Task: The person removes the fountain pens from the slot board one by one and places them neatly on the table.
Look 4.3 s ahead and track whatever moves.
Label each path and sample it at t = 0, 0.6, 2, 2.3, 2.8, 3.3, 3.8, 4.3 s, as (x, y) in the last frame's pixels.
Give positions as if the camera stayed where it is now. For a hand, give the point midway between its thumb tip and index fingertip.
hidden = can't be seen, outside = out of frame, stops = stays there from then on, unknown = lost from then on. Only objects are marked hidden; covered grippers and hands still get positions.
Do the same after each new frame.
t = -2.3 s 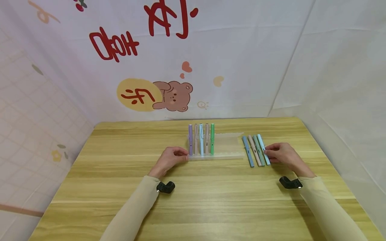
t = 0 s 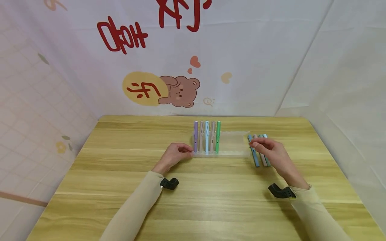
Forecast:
bright green fountain pen: (218, 137) (218, 137) (218, 137) (220, 136) (222, 136) (231, 136) (248, 137) (265, 138)
right hand: (254, 144) (229, 143) (218, 144) (219, 141) (222, 141) (231, 143) (248, 143) (267, 144)

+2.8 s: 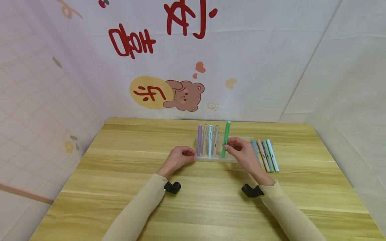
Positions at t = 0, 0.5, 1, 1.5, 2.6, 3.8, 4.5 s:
bright green fountain pen: (226, 139) (234, 140) (251, 140) (269, 142) (281, 148) (281, 153) (282, 153)
right hand: (225, 145) (234, 146) (251, 148) (270, 149) (283, 152) (282, 156) (281, 157)

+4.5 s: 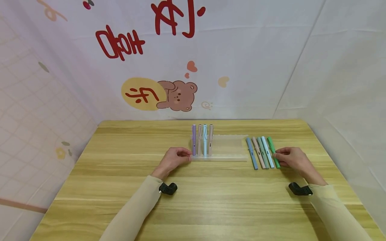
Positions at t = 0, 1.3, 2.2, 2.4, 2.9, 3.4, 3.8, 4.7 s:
right hand: (277, 155) (275, 147) (247, 144) (241, 144) (226, 146) (217, 146) (211, 146) (211, 144)

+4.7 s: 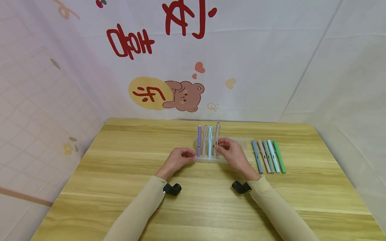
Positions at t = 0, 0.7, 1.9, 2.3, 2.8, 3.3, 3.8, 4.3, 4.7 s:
beige fountain pen: (217, 140) (217, 136) (240, 135) (253, 137) (271, 142) (288, 146) (290, 150) (289, 154) (287, 157)
right hand: (216, 146) (217, 141) (239, 140) (253, 142) (272, 147) (289, 152) (292, 153) (292, 157) (290, 160)

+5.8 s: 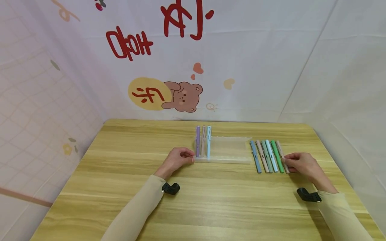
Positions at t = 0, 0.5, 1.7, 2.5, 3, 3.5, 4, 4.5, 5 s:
light blue fountain pen: (209, 142) (209, 142) (209, 142) (209, 142) (209, 142) (209, 142) (208, 142) (212, 137) (221, 135)
right hand: (286, 161) (286, 160) (278, 149) (240, 150) (220, 149) (211, 147) (208, 148) (211, 142) (220, 140)

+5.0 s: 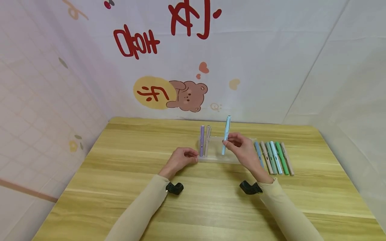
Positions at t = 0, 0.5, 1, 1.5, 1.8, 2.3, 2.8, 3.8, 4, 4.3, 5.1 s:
light blue fountain pen: (226, 135) (234, 138) (246, 138) (259, 139) (268, 141) (281, 146) (290, 148) (297, 154) (296, 155) stops
right hand: (225, 140) (234, 143) (246, 143) (260, 145) (268, 146) (282, 151) (292, 154) (299, 157) (298, 158) stops

